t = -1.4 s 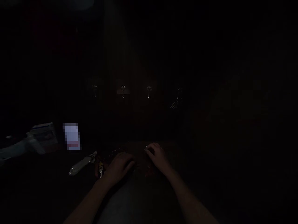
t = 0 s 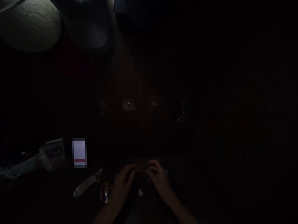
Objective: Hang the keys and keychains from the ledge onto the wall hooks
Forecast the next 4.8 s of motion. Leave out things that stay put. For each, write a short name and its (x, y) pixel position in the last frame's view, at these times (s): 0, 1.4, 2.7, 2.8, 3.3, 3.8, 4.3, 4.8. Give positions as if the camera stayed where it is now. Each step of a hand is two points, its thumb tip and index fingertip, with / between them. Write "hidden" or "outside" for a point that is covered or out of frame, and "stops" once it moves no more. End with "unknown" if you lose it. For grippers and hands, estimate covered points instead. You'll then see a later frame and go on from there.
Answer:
small bunch of metal keys: (143, 169) (144, 170) (194, 119) (192, 117) (187, 120) stops
left hand: (135, 170)/(138, 166) (139, 171)/(142, 169) (132, 176)/(137, 175) (132, 176)/(137, 175) (132, 175)/(138, 174) (133, 176)/(138, 176) (135, 178)/(139, 177) (138, 185)/(140, 186)
right hand: (145, 168)/(147, 166) (148, 167)/(149, 171) (194, 110)/(194, 113) (192, 110)/(192, 112) (189, 114)/(185, 117) (188, 135)/(185, 133) (163, 161)/(160, 160) (150, 177)/(145, 177)

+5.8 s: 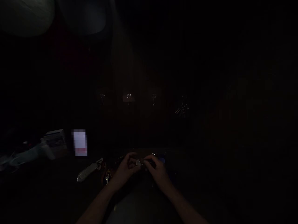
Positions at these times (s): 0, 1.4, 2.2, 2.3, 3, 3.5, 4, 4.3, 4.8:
bunch of silver keys: (139, 164) (140, 165) (165, 149) (171, 143) (187, 109) (187, 110) (184, 110) (185, 110) (187, 112)
left hand: (141, 167)/(138, 155) (139, 162)/(140, 157) (131, 160)/(133, 157) (131, 160)/(133, 158) (131, 161)/(134, 158) (132, 161)/(135, 159) (132, 162)/(136, 162) stops
right hand: (144, 161)/(143, 162) (146, 165)/(145, 165) (167, 142)/(167, 144) (173, 135)/(172, 137) (189, 101)/(190, 103) (189, 103)/(188, 102) (188, 105)/(185, 105) (191, 109)/(187, 104) (186, 127)/(181, 121)

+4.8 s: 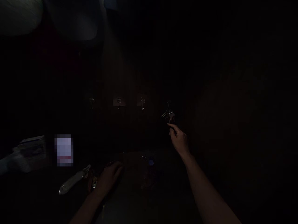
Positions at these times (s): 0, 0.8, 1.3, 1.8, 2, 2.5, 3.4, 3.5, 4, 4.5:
keychain with round blue fob: (151, 162) (151, 162) (151, 162) (148, 161) (147, 160) (145, 159) (134, 166) (134, 166) (143, 138) (144, 112)
left hand: (122, 167)/(125, 167) (123, 168)/(125, 168) (126, 172)/(129, 169) (128, 175)/(133, 173) (128, 175)/(133, 173) (129, 172)/(133, 168) (131, 170)/(134, 167) (130, 169)/(133, 167) (122, 164)/(124, 158) (122, 164)/(124, 158)
right hand: (171, 129)/(167, 124) (158, 155)/(153, 153) (158, 160)/(152, 157) (155, 156)/(152, 152) (154, 157)/(151, 156) (145, 159)/(144, 158) (134, 164)/(134, 165) (135, 163)/(135, 165) (143, 132)/(143, 133) (145, 107)/(144, 107)

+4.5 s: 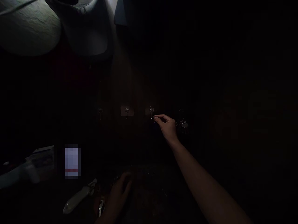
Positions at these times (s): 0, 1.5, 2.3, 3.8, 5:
dark keychain with metal clasp: (151, 174) (151, 174) (153, 177) (151, 187) (141, 178)
left hand: (130, 181)/(131, 174) (135, 192)/(141, 182) (144, 204)/(145, 204) (140, 191)/(143, 184) (130, 180)/(133, 172)
right hand: (154, 117)/(154, 117) (161, 163)/(159, 160) (158, 182)/(153, 181) (150, 176)/(151, 177) (146, 175)/(145, 175)

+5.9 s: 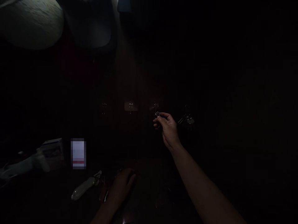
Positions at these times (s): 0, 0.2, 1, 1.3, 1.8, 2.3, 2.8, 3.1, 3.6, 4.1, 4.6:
keychain with red square tag: (128, 220) (128, 220) (128, 220) (128, 220) (128, 220) (128, 220) (128, 220) (128, 220) (135, 204) (146, 191) (145, 194)
left hand: (134, 175)/(136, 172) (134, 175)/(136, 172) (135, 177)/(137, 176) (135, 177)/(137, 176) (135, 178)/(137, 175) (142, 186)/(145, 183) (146, 197)/(149, 191) (141, 181)/(143, 180) (139, 173)/(139, 174) (145, 179)/(143, 177) (146, 181)/(147, 175)
right hand: (158, 117)/(160, 115) (156, 118)/(160, 117) (160, 143)/(160, 138) (168, 156)/(167, 151) (174, 170)/(173, 169) (167, 181)/(161, 177) (166, 181)/(161, 179) (165, 180)/(160, 179) (157, 177)/(153, 177) (150, 176)/(149, 177) (149, 179)/(146, 179)

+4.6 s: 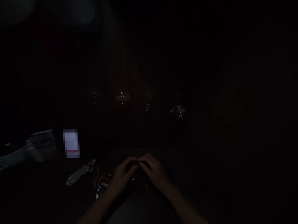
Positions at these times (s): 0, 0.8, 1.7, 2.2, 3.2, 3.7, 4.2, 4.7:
keychain with red square tag: (136, 176) (136, 169) (147, 121) (148, 123) stops
keychain with reddish-brown charm: (149, 185) (149, 185) (149, 185) (149, 185) (149, 185) (148, 173) (141, 176) (138, 166)
left hand: (137, 165)/(139, 160) (131, 162)/(133, 160) (128, 158)/(130, 156) (129, 160)/(131, 158) (131, 163)/(132, 162) (135, 168)/(138, 167) (139, 169)/(142, 169) (135, 161)/(136, 164)
right hand: (140, 163)/(137, 163) (140, 155)/(139, 157) (149, 104)/(150, 107) (152, 123)/(152, 122) (159, 163)/(157, 162) (149, 167)/(147, 167) (141, 163)/(141, 163) (141, 166)/(138, 160)

